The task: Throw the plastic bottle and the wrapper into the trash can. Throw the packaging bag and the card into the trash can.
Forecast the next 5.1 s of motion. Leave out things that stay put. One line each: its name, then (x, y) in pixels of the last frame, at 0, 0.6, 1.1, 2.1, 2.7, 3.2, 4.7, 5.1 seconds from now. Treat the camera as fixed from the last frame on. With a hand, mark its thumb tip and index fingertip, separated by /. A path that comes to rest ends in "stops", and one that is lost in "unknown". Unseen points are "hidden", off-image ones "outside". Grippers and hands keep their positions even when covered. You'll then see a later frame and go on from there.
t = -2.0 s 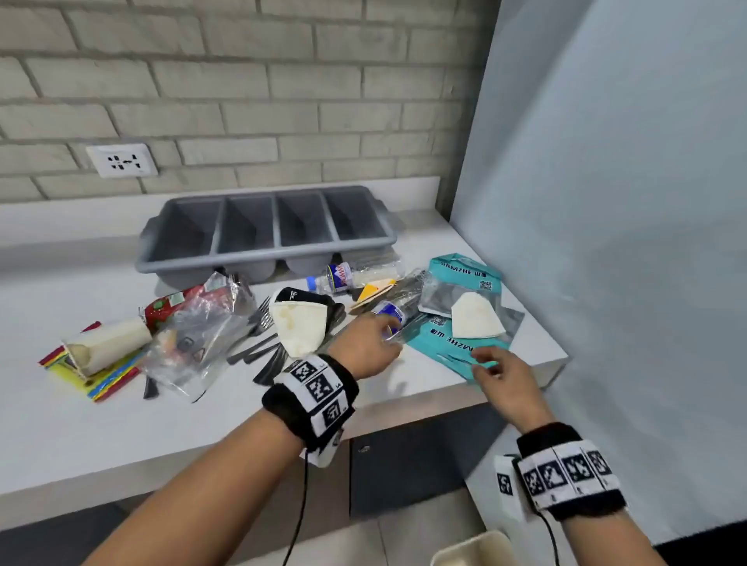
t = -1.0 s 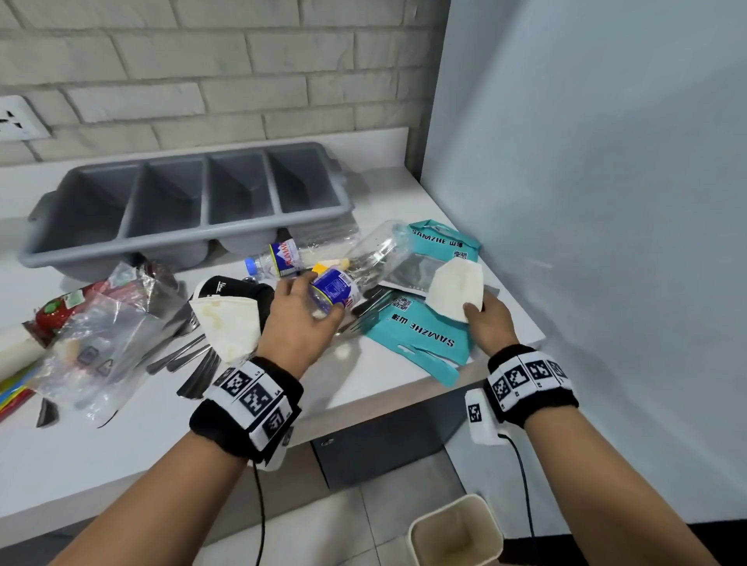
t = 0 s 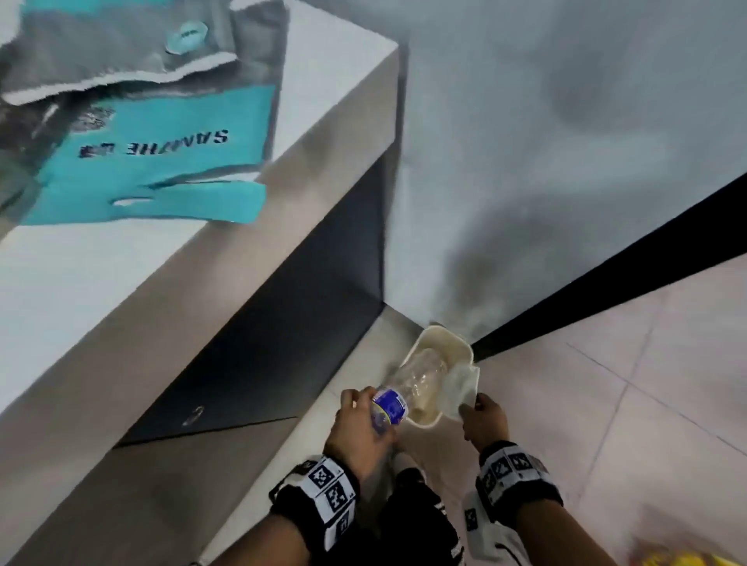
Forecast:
teal and silver packaging bag: (117, 41) (117, 41) (117, 41) (150, 9) outside outside outside (551, 342)
torn teal packaging bag: (158, 146) (158, 146) (158, 146) (205, 136) (175, 138) outside (215, 296) (486, 486)
yellow card: outside outside outside outside outside outside outside (360, 355)
left hand: (397, 428)/(382, 391) (417, 391)/(404, 372) (433, 352)/(434, 334) (102, 76)/outside outside outside unknown
right hand: (461, 411)/(458, 410) (450, 389)/(455, 388) (458, 337)/(450, 327) (251, 138)/(303, 99) (230, 102)/(264, 120) outside (355, 154)/(346, 79) (566, 439)/(581, 411)

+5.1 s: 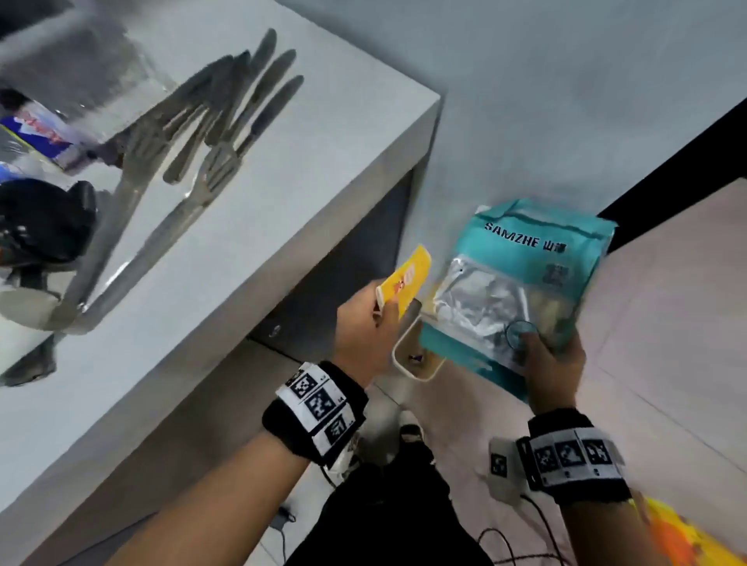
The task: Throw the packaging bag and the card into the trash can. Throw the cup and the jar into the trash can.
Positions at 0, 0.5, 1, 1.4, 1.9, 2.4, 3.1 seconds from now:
teal and silver packaging bag: (517, 280) (452, 337) (430, 328) (425, 343) (425, 343) (425, 343) hidden
torn teal packaging bag: (473, 359) (433, 374) (419, 365) hidden hidden hidden hidden
yellow card: (404, 281) (414, 336) (414, 340) hidden hidden hidden hidden
flattened white paper cup: (21, 324) (21, 324) (21, 324) (21, 324) (21, 324) (14, 315) (3, 301)
black Bistro jar: (44, 222) (44, 222) (44, 222) (44, 222) (44, 222) (44, 222) (9, 228)
left hand: (393, 299)/(398, 297) (410, 342)/(409, 339) (409, 347)/(410, 334) (409, 335)/(410, 329) (376, 263)/(373, 252) outside (10, 294)/outside
right hand: (521, 336)/(531, 321) (459, 359)/(461, 349) (425, 344)/(429, 337) (438, 347)/(435, 342) (406, 284)/(393, 278) (131, 178)/(106, 173) (20, 272)/outside

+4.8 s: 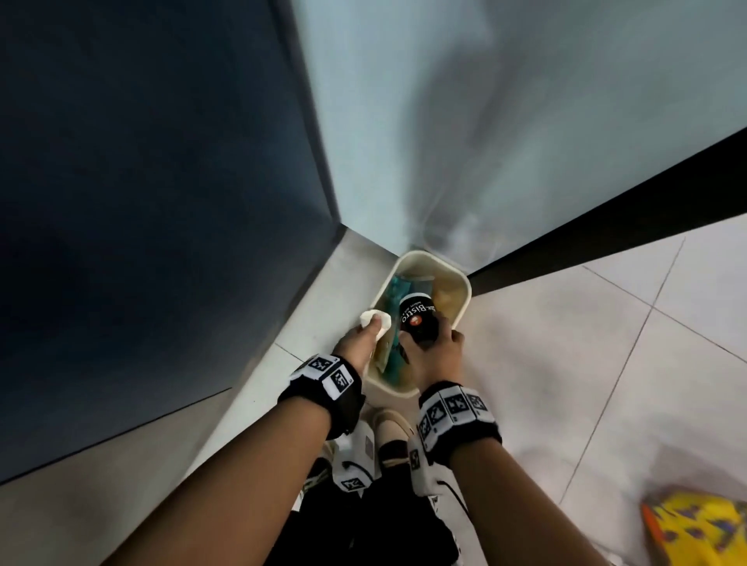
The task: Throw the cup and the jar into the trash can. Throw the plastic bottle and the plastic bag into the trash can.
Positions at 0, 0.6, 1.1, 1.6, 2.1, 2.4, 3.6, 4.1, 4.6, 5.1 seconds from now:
black Bistro jar: (418, 317) (392, 336) (392, 336) (392, 336) (392, 336) (392, 336) (392, 336) (392, 336) hidden hidden
clear plastic bottle with blue cap: hidden hidden hidden hidden hidden hidden hidden (471, 339) (416, 315) (385, 366)
clear plastic bag: hidden hidden hidden hidden hidden hidden hidden (397, 290) (399, 313) (393, 315)
left hand: (379, 319)/(376, 332) (289, 393)/(311, 357) unknown
right hand: (402, 333)/(432, 310) (416, 384)/(405, 342) unknown

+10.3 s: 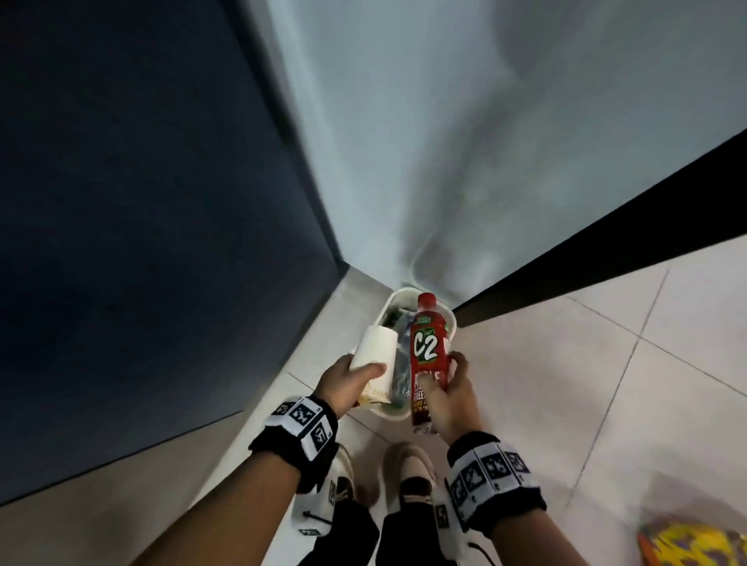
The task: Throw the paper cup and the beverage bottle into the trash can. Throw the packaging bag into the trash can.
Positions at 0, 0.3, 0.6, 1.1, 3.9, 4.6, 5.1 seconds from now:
white paper cup: (375, 363) (389, 348) (386, 342) (389, 334) (381, 339) stops
red C2 beverage bottle: (427, 359) (418, 345) (409, 340) (409, 344) (422, 307) stops
left hand: (386, 365)/(373, 361) (398, 357)/(375, 346) (396, 356)/(373, 353) (387, 349)/(377, 332) unknown
right hand: (419, 375)/(443, 350) (410, 362)/(432, 341) (400, 363)/(423, 330) (401, 370)/(411, 341) unknown

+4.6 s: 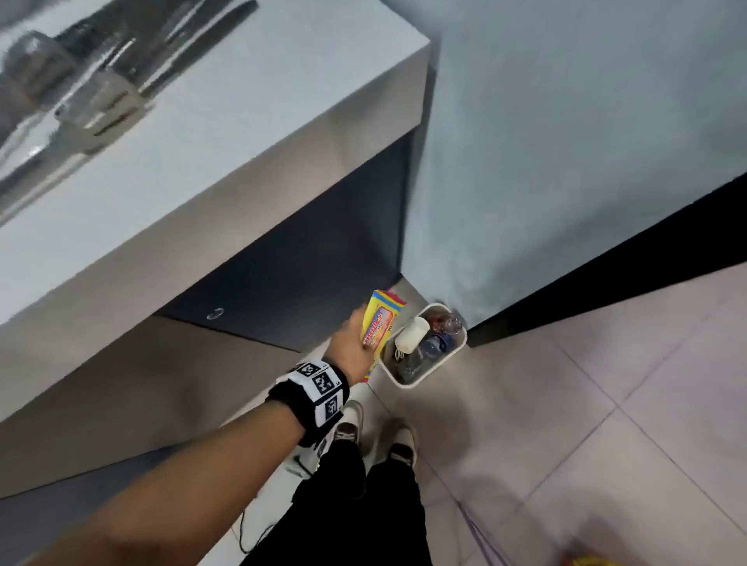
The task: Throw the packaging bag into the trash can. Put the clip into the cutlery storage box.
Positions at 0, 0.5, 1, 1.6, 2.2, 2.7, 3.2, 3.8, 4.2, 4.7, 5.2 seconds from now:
metal tongs: (53, 123) (53, 123) (53, 123) (53, 123) (53, 123) (30, 127) outside outside outside outside outside
bunch of table knives: (152, 41) (152, 41) (152, 41) (152, 41) (152, 41) (152, 41) (118, 62) (105, 60) (91, 52) (53, 31) outside

